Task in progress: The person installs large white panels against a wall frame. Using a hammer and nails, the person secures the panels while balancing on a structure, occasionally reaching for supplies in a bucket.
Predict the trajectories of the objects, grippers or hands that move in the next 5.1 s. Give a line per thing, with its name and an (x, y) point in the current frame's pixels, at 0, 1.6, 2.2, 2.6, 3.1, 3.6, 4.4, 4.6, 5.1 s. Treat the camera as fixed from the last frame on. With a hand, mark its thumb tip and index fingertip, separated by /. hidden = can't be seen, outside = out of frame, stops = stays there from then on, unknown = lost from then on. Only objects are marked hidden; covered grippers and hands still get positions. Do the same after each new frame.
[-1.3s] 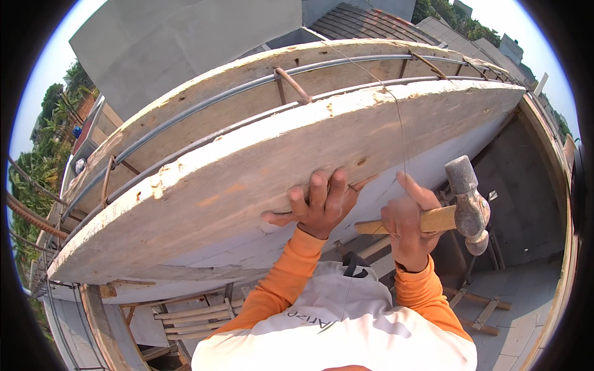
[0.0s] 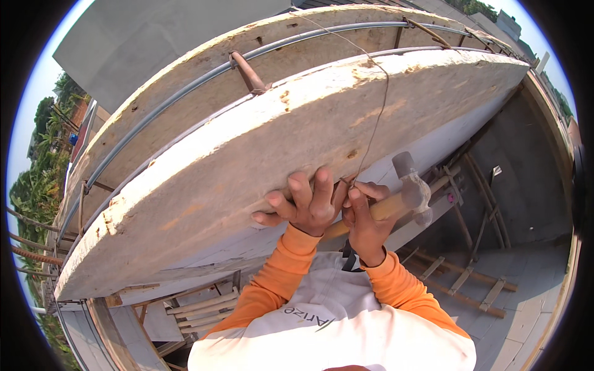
wooden-handled ball-peen hammer: (401, 201) (404, 203) (355, 228) (380, 225) (388, 205) (343, 235) (385, 211) (378, 203) (410, 226)
thin tie wire: (380, 116) (396, 109) (388, 108) (392, 105) (391, 106) (371, 112) (381, 110) (369, 111) (365, 114)
left hand: (348, 171)/(323, 160) (347, 167)/(328, 160) (324, 172)/(305, 183) (325, 170)/(299, 184) (345, 169)/(293, 184) (344, 166)/(316, 186) (350, 172)/(309, 178) (342, 173)/(318, 170) (307, 189)/(306, 170)
right hand: (356, 193)/(357, 184) (360, 186)/(362, 178) (341, 216)/(342, 198) (363, 195)/(360, 192) (349, 192)/(351, 184) (344, 223)/(347, 190) (347, 193)/(352, 183) (346, 201)/(344, 190) (384, 210)/(380, 204)

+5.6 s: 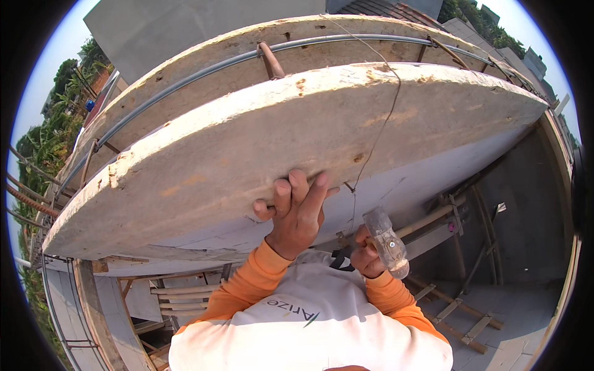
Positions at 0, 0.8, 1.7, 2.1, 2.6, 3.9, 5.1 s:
wooden-handled ball-peen hammer: (384, 244) (368, 227) (371, 235) (370, 233) (383, 247) (366, 241) (419, 252)
right hand: (354, 247)/(357, 234) (348, 244)/(355, 225) (349, 247)/(356, 228) (351, 242)/(354, 232) (352, 249)/(358, 236) (337, 242)/(349, 224) (404, 266)/(397, 251)

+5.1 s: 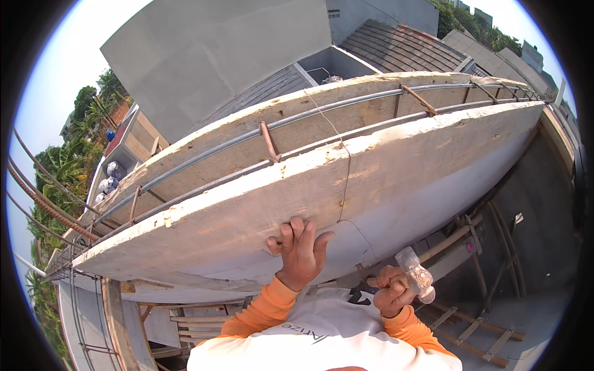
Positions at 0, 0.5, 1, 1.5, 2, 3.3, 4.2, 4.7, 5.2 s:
wooden-handled ball-peen hammer: (412, 276) (467, 235) (498, 207) (477, 275) (434, 336) (465, 304) (532, 175) (513, 168) (508, 167)
left hand: (327, 234)/(309, 223) (351, 153)/(324, 133) (322, 140)/(314, 139) (303, 144)/(285, 135) (489, 223)/(486, 212) (490, 176)/(493, 174) (533, 181)/(533, 182) (513, 171)/(514, 167) (511, 169)/(510, 168)
right hand: (397, 289)/(393, 277) (467, 233)/(464, 226) (500, 198)/(494, 203) (479, 267)/(477, 271) (437, 329)/(434, 332) (464, 305)/(462, 310) (547, 184)/(538, 183) unknown

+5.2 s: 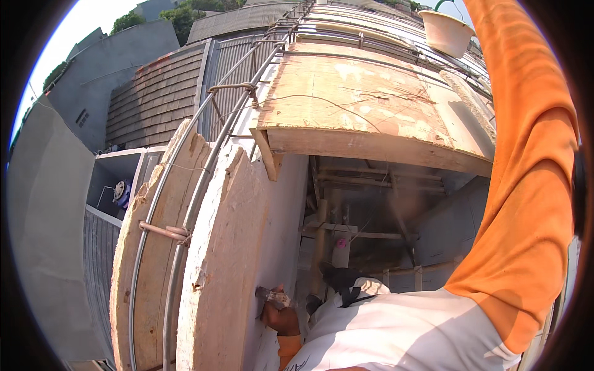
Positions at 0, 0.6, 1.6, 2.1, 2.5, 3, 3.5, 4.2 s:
wooden-handled ball-peen hammer: (275, 300) hidden (280, 293) (293, 305) (302, 296) (300, 291) (298, 287) (303, 303)
pale plastic bucket with green handle: (446, 33) (450, 40) outside (422, 20) (417, 128) (370, 274) (360, 278) (358, 274)
left hand: (283, 289)/(281, 289) (275, 277)/(271, 277) (279, 280)/(268, 278) (305, 295)/(297, 292) (314, 297)/(300, 291) (328, 297)/(327, 286) (302, 289)/(309, 295) (303, 273)/(308, 273)
right hand: outside (451, 22)/(450, 11) outside unknown

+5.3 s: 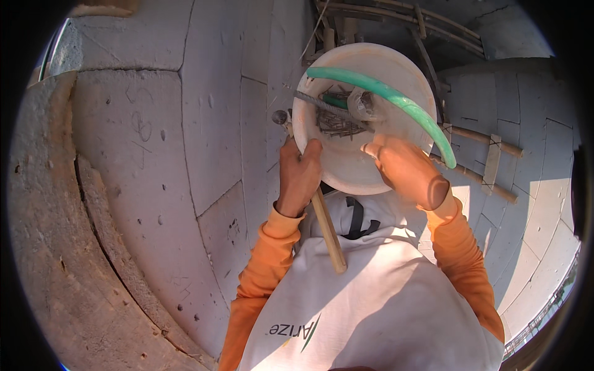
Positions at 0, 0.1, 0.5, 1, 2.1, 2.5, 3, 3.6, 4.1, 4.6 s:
wooden-handled ball-peen hammer: (312, 190) (313, 190) (315, 196) (323, 197) (325, 199) (321, 200) (311, 200) (316, 200) (320, 200) (331, 193)
pale plastic bucket with green handle: (364, 119) (364, 119) (360, 121) (364, 123) (363, 124) (355, 121) (343, 117) (341, 119) (344, 118) (348, 112)
left hand: (316, 144)/(321, 146) (317, 145)/(322, 148) (317, 150)/(320, 155) (321, 155)/(323, 161) (321, 163)/(322, 162) (314, 159)/(318, 163) (304, 158)/(308, 159) (306, 153)/(312, 158) (310, 151)/(315, 158) (320, 148)/(322, 154)
right hand: (380, 163)/(371, 150) (375, 156)/(365, 144) (365, 141)/(355, 127) (351, 147)/(337, 120) (336, 145)/(334, 134) (339, 151)/(342, 151) (368, 144)/(364, 143) (374, 125)/(371, 120) (372, 132)/(358, 124) (371, 130)/(372, 131)

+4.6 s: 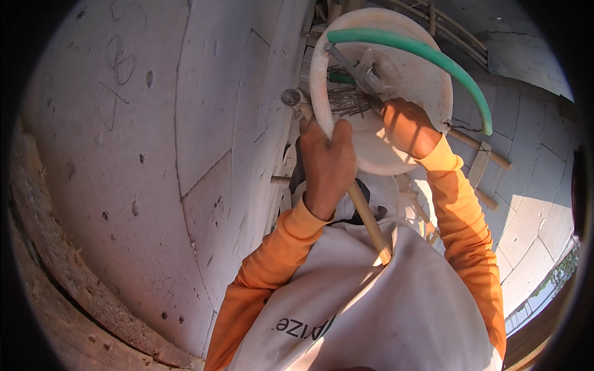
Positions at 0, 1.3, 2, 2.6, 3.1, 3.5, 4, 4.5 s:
wooden-handled ball-peen hammer: (346, 178) (354, 178) (356, 179) (337, 169) (331, 166) (329, 144) (336, 107) (295, 140)
pale plastic bucket with green handle: (381, 91) (380, 76) (381, 76) (373, 71) (377, 60) (398, 51) (405, 37) (497, 101)
left hand: (342, 125)/(340, 132) (343, 124)/(340, 122) (343, 122)/(343, 122) (329, 119)/(331, 116) (321, 104)/(327, 104) (331, 83)/(334, 86) (346, 47)/(343, 60) (288, 61)/(322, 69)
right hand: (387, 115)/(388, 116) (388, 109)/(385, 104) (356, 101)/(358, 98) (347, 100)/(340, 91) (444, 120)/(434, 103) (494, 97)/(462, 84) (448, 81)/(442, 73) (541, 182)/(541, 154)

